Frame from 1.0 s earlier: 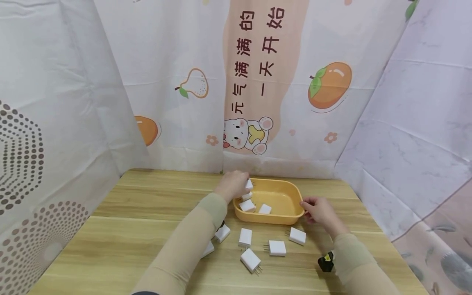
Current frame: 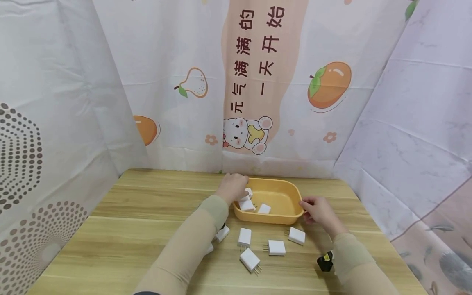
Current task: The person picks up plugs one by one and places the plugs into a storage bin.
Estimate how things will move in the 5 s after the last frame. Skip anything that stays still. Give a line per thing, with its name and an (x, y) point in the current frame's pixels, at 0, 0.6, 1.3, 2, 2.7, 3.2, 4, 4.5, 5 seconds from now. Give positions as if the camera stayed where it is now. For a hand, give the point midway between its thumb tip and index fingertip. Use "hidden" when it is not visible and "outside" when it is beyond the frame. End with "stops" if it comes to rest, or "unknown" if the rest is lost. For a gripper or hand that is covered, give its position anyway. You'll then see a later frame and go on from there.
left hand: (252, 190) (252, 189) (253, 186) (245, 188) (226, 194) (209, 193) (207, 201) (212, 214) (212, 224)

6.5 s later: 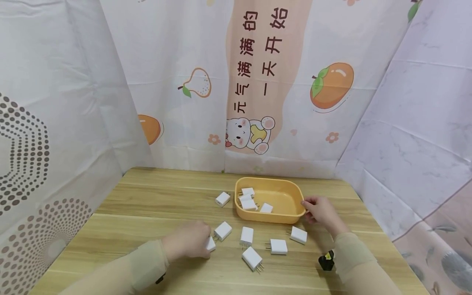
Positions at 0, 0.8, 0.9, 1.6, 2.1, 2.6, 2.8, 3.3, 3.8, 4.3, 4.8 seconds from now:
white plug adapter: (210, 244) (211, 244) (211, 244) (210, 244) (210, 242) (210, 231) (210, 224) (210, 220) (212, 219) (219, 210) (234, 196)
left hand: (209, 252) (209, 252) (209, 252) (210, 252) (209, 250) (212, 238) (213, 232) (215, 224) (217, 223) (225, 215) (240, 201)

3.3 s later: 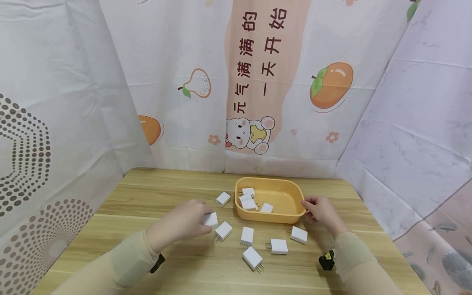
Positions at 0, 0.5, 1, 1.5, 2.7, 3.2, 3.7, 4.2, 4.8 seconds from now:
white plug adapter: (210, 220) (212, 219) (219, 210) (234, 196) (248, 181) (251, 182) (250, 187) stops
left hand: (216, 224) (217, 223) (225, 214) (240, 201) (253, 183) stops

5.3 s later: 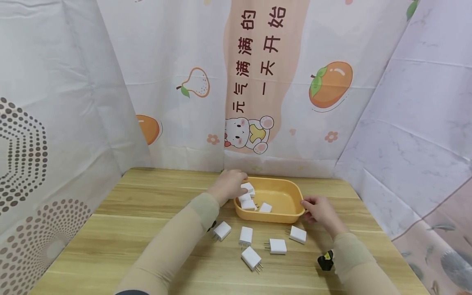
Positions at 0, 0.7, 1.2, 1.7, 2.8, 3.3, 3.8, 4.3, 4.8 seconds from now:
left hand: (251, 186) (249, 185) (243, 186) (235, 186) (222, 185) (223, 186) (226, 188) (227, 197) (227, 201)

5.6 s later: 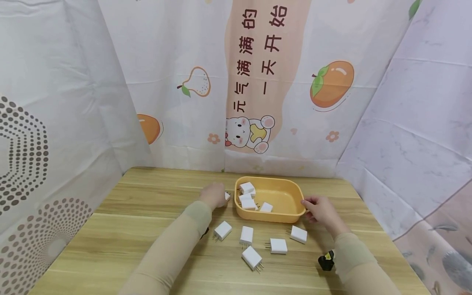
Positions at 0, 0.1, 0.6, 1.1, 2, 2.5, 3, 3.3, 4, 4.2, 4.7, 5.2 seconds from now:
white plug adapter: (226, 197) (226, 197) (227, 197) (225, 195) (224, 183) (228, 187) (227, 191) (227, 190) (229, 190) (232, 189) (236, 186) (241, 182)
left hand: (227, 202) (227, 202) (227, 202) (225, 201) (227, 189) (233, 192) (232, 196) (231, 196) (234, 194) (236, 193) (240, 190) (245, 185)

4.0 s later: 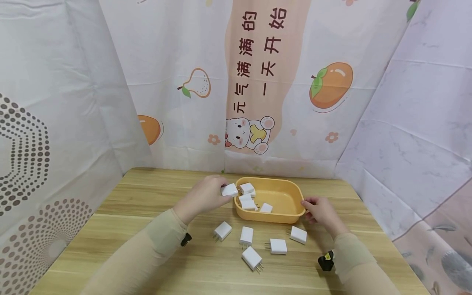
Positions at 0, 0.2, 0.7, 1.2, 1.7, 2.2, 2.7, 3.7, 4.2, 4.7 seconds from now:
white plug adapter: (229, 190) (232, 189) (236, 186) (241, 182) (246, 183) (247, 184) (247, 185) (246, 196) stops
left hand: (234, 195) (236, 194) (240, 190) (245, 186) (250, 186) (250, 186) stops

